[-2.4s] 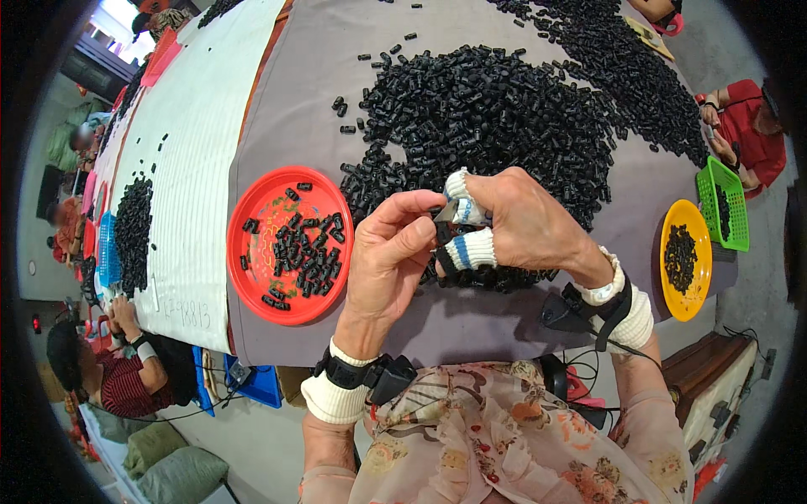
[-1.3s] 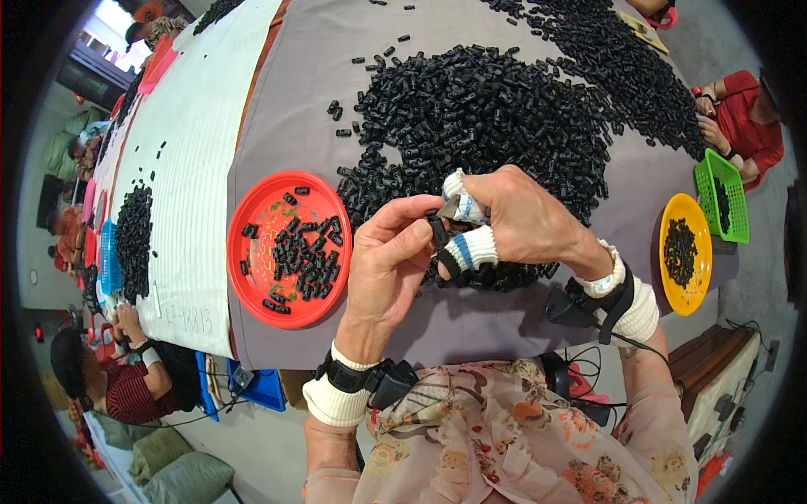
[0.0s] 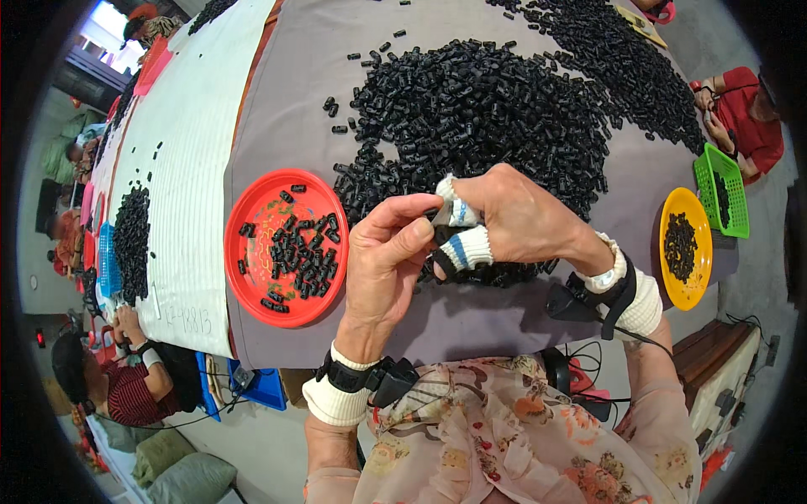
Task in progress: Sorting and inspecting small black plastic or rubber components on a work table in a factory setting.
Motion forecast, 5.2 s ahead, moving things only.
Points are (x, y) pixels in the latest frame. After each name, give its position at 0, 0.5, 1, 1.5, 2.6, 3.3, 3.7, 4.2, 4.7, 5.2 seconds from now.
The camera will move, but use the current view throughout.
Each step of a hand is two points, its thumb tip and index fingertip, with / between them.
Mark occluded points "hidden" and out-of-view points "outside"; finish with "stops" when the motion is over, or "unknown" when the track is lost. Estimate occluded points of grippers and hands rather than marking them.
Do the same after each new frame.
small metal trimming blade: (443, 215) (440, 215) (442, 206) (430, 203) (431, 186) (518, 153) (499, 171) (485, 192) hidden hidden
small black cylindrical component: (440, 233) (438, 233) (434, 228) (426, 225) (379, 230) hidden hidden hidden hidden hidden
small black cylindrical component: hidden hidden hidden hidden hidden hidden (439, 201) (442, 213) (447, 217) (447, 223)
left hand: (423, 224)/(431, 199) (424, 227)/(429, 203) (418, 225)/(423, 196) (421, 219)/(420, 194) (363, 216)/(367, 199) (464, 209)/(455, 196) (447, 207)/(435, 199) (437, 228)/(422, 211) (435, 215)/(432, 210) (431, 218)/(436, 213)
right hand: (440, 257)/(461, 221) (439, 264)/(460, 223) (438, 261)/(457, 219) (434, 241)/(451, 208) (427, 233)/(442, 198) (504, 178)/(518, 177) (492, 198)/(491, 192) (459, 217)/(446, 198) (463, 217)/(447, 200) (462, 220)/(450, 204)

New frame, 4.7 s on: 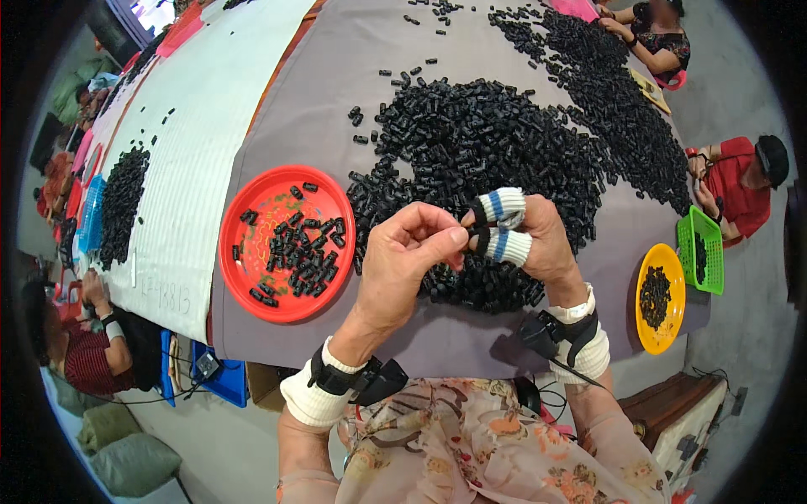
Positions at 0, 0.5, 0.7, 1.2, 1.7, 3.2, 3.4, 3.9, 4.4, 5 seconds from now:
left hand: (458, 233)/(454, 228) (454, 235)/(457, 231) (451, 235)/(460, 229) (443, 230)/(457, 214) stops
right hand: (479, 239)/(468, 222) (479, 242)/(470, 226) (478, 234)/(474, 218) (463, 260)/(481, 230) (458, 264)/(483, 232) (462, 269)/(483, 240) (460, 269)/(486, 239) (457, 268)/(477, 243) (465, 274)/(485, 246) (462, 277)/(484, 245)

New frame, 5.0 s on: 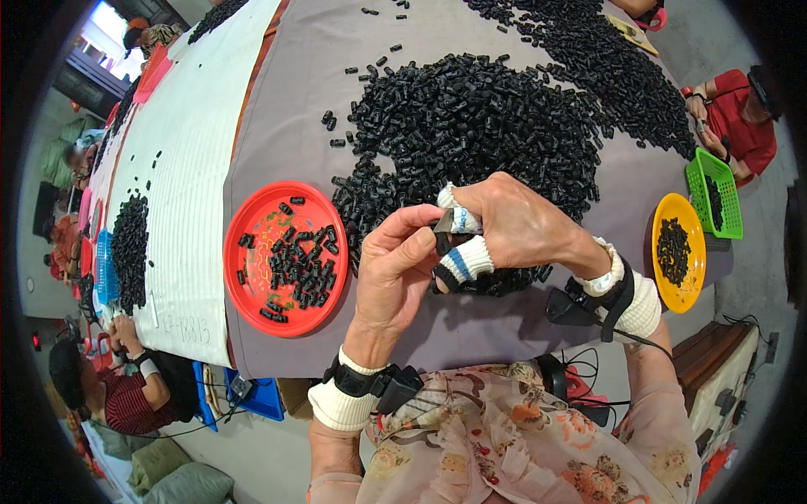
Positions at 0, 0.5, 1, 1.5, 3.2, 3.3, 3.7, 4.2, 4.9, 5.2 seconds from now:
right hand: (444, 272)/(466, 231) (444, 264)/(462, 230) (446, 255)/(457, 224) (440, 252)/(457, 223) (443, 261)/(464, 226) stops

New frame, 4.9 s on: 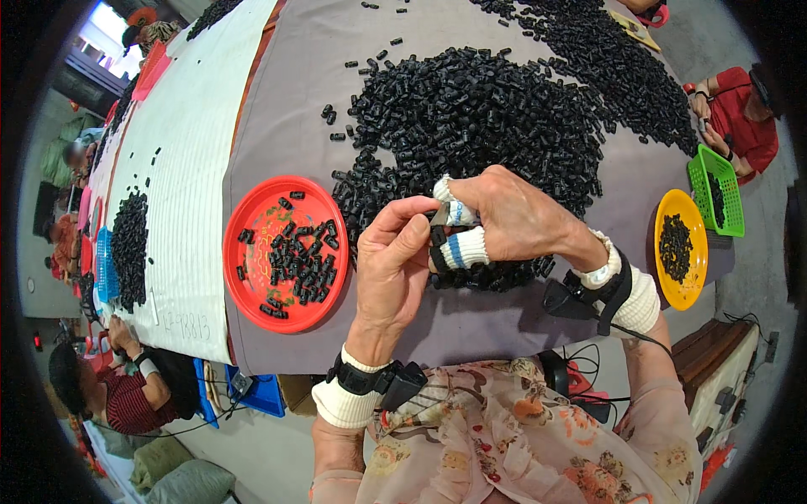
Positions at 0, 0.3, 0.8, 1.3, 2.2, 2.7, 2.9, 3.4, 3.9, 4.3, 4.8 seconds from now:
small metal trimming blade: (440, 215) (440, 226) (442, 208) (430, 201) (432, 214) (432, 218) (453, 185) (504, 164) (505, 179) (491, 185) (468, 186)
small black cylindrical component: (438, 232) (437, 232) (436, 223) (416, 226) (428, 229) (409, 225) (362, 225) hidden hidden hidden hidden
left hand: (417, 218)/(428, 199) (418, 216)/(431, 200) (433, 225)/(428, 200) (400, 220)/(412, 197) (410, 222)/(421, 202) (392, 219)/(402, 200) (347, 223)/(353, 203) (393, 231)/(390, 221) (416, 200)/(406, 188) (420, 199)/(410, 187) (417, 220)/(412, 199)
right hand: (444, 252)/(463, 220) (447, 252)/(465, 221) (440, 249)/(450, 217) (426, 243)/(436, 216) (435, 250)/(449, 220) (431, 252)/(440, 225) (445, 222)/(449, 194) (493, 192)/(508, 187) (495, 205)/(505, 198) (482, 212)/(495, 207) (445, 212)/(442, 193)

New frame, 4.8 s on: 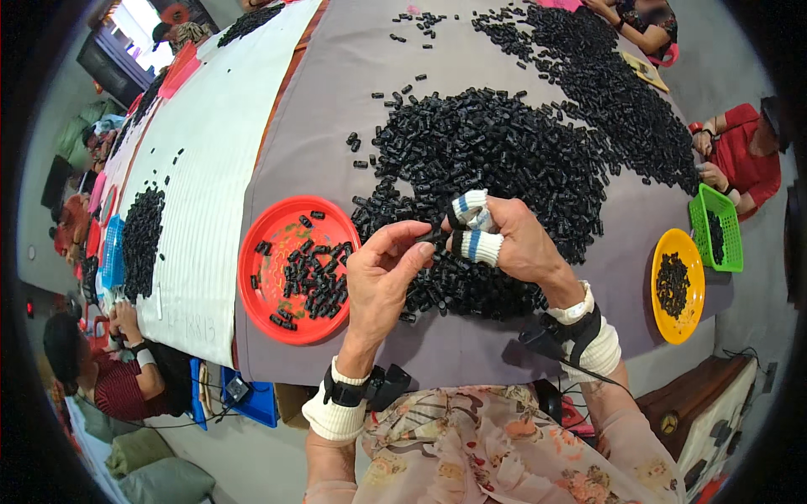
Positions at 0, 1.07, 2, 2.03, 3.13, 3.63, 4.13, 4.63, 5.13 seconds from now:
small metal trimming blade: (477, 220) hidden hidden hidden (442, 237) (439, 242) (446, 241) (442, 242) (440, 249)
small black cylindrical component: (431, 238) (442, 249) (442, 246) (441, 245) (438, 251) stops
left hand: (429, 248)/(426, 229) (429, 251)/(431, 245) (427, 249)/(439, 235) (425, 248)/(439, 234) (421, 242)/(436, 226) (421, 241)/(433, 228) stops
right hand: (455, 242)/(453, 226) (455, 249)/(445, 237) (448, 245)/(444, 230) (446, 244)/(443, 230) (440, 274)/(462, 246) (437, 274)/(461, 246) (439, 288)/(457, 249) (441, 286)/(463, 249) (439, 279)/(456, 249)

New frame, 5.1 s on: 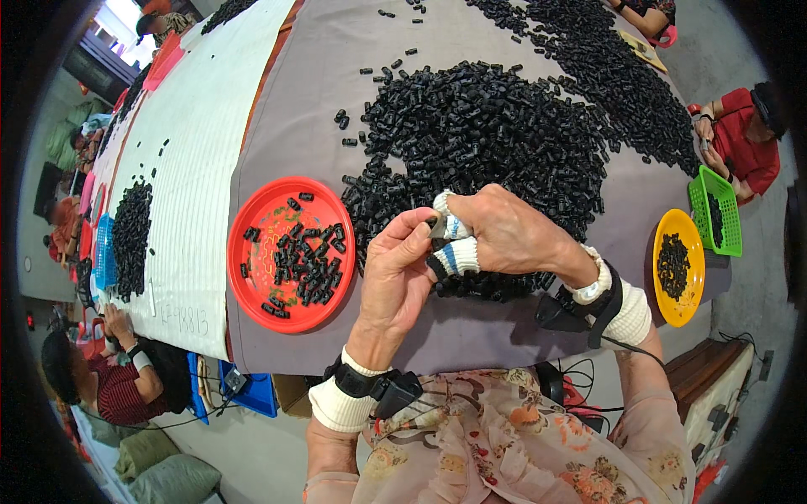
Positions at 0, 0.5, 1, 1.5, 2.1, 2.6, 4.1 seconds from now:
small metal trimming blade: (439, 228) (450, 216) (442, 225) (442, 211) (433, 218) (439, 229) (439, 227)
right hand: (438, 261)/(455, 228) (446, 250)/(443, 211) (442, 247)/(447, 216) (438, 245)/(447, 201) (434, 261)/(456, 227) (437, 256)/(457, 229) (442, 259)/(463, 232)

